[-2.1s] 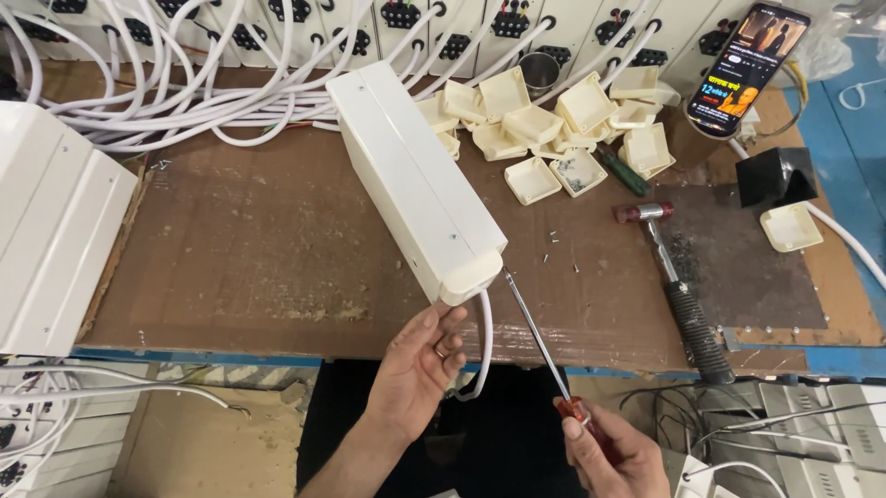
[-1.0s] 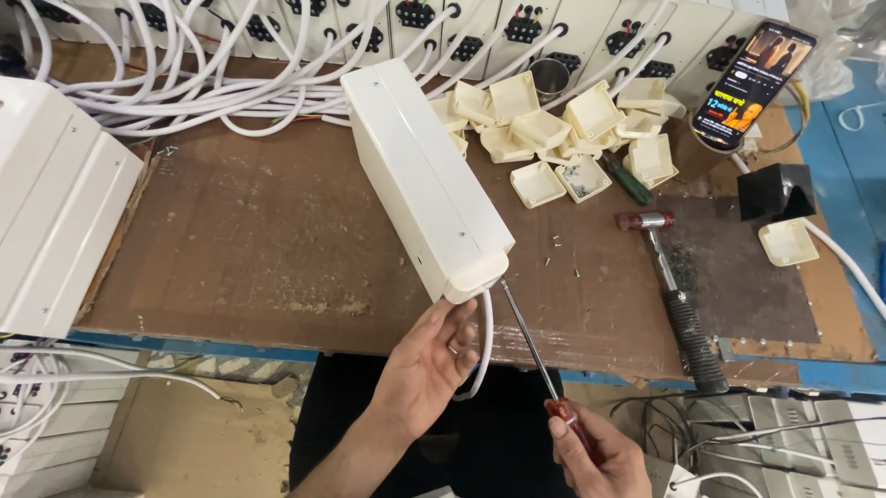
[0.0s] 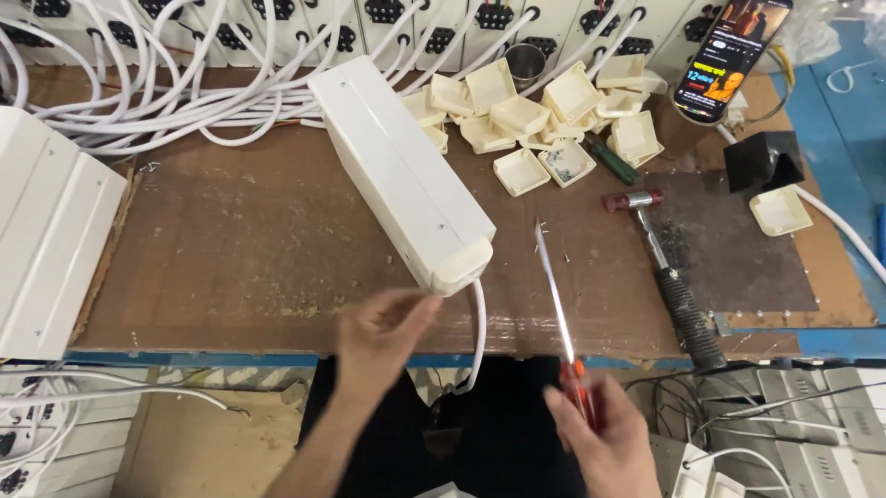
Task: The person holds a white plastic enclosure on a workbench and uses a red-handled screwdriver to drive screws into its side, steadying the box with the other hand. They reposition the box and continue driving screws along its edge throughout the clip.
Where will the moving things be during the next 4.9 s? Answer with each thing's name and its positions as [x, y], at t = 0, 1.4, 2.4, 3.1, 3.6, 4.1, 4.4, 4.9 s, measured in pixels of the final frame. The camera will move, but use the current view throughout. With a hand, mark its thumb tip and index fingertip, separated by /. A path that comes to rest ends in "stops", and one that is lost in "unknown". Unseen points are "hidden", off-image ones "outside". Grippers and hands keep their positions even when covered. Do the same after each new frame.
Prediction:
white plastic enclosure: [401, 173] [371, 231] [367, 234] stops
red-handled screwdriver: [568, 343] [532, 388] [532, 389] [524, 390] [517, 378] [513, 380] [519, 375] [521, 378]
left hand: [431, 300]/[429, 291] [447, 272]/[443, 235] [460, 329]/[444, 293] [472, 327]/[437, 297] [466, 323]/[437, 298] [463, 324]/[437, 301] [460, 323]/[436, 300] [456, 323]/[434, 297]
right hand: [557, 398]/[560, 384] [553, 432]/[560, 399] [554, 428]/[554, 400] [568, 418]/[537, 395] [533, 421]/[541, 384] [545, 428]/[537, 399] [540, 420]/[550, 384] [542, 418]/[548, 388]

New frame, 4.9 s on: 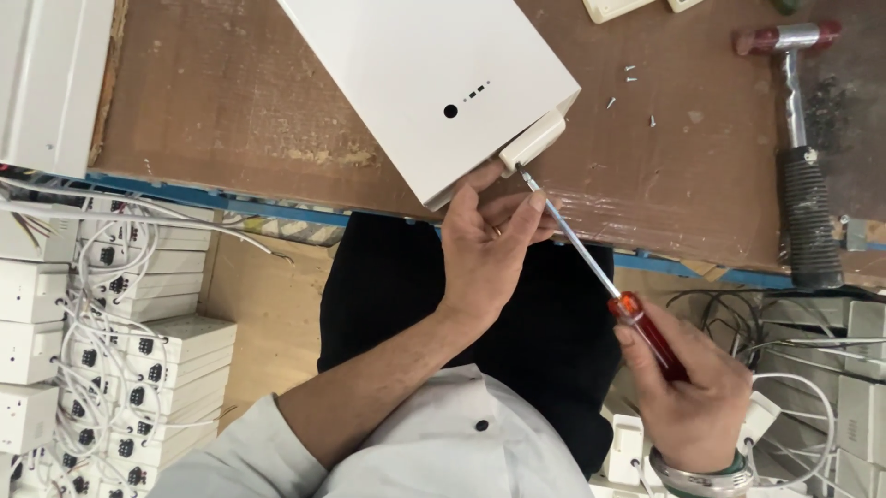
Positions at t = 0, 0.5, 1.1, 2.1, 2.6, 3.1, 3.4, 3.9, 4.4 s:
red-handled screwdriver: [605, 279] [598, 275] [586, 276] [592, 255] [601, 274] [598, 268] [596, 266] [602, 271] [594, 271]
right hand: [622, 328]/[638, 297] [617, 328]/[648, 301] [618, 329]/[637, 294] [620, 311]/[638, 282] [634, 334]/[640, 300] [641, 319]/[626, 298] [613, 318]/[643, 289] [643, 319]/[622, 291] [624, 319]/[648, 279]

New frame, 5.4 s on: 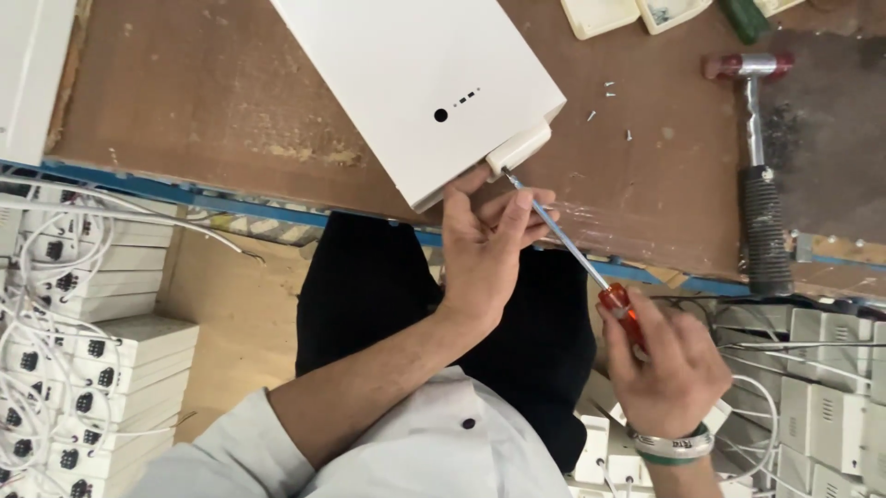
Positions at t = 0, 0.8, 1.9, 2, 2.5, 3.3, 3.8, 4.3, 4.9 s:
red-handled screwdriver: [591, 270] [599, 272] [584, 273] [598, 260] [602, 266] [608, 264] [602, 267] [605, 273] [602, 265]
right hand: [609, 313]/[637, 288] [621, 305]/[642, 283] [623, 307]/[614, 288] [611, 305]/[609, 297] [608, 297]/[629, 277] [621, 314]/[624, 296] [630, 311]/[647, 282] [641, 318]/[653, 289] [620, 323]/[624, 294]

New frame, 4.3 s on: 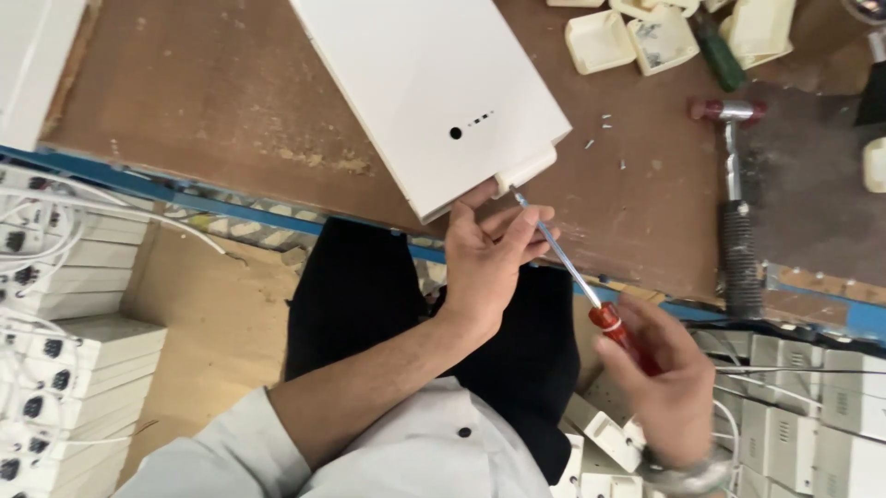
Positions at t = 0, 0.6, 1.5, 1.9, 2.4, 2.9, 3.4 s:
white plastic enclosure: [426, 84] [422, 82] [417, 87] [423, 81] [444, 89] [424, 72] [415, 61]
red-handled screwdriver: [587, 290] [584, 283] [611, 289] [587, 313] [598, 295] [580, 291] [557, 282]
left hand: [525, 212]/[498, 187] [520, 211]/[496, 184] [511, 210]/[492, 188] [521, 228]/[495, 183] [520, 239]/[507, 193] [471, 205]/[478, 193] [462, 206]/[463, 191]
right hand: [620, 334]/[631, 307] [599, 338]/[603, 311] [628, 330]/[650, 314] [605, 346]/[629, 325] [610, 337]/[635, 324] [589, 334]/[612, 316] [559, 323]/[578, 302]

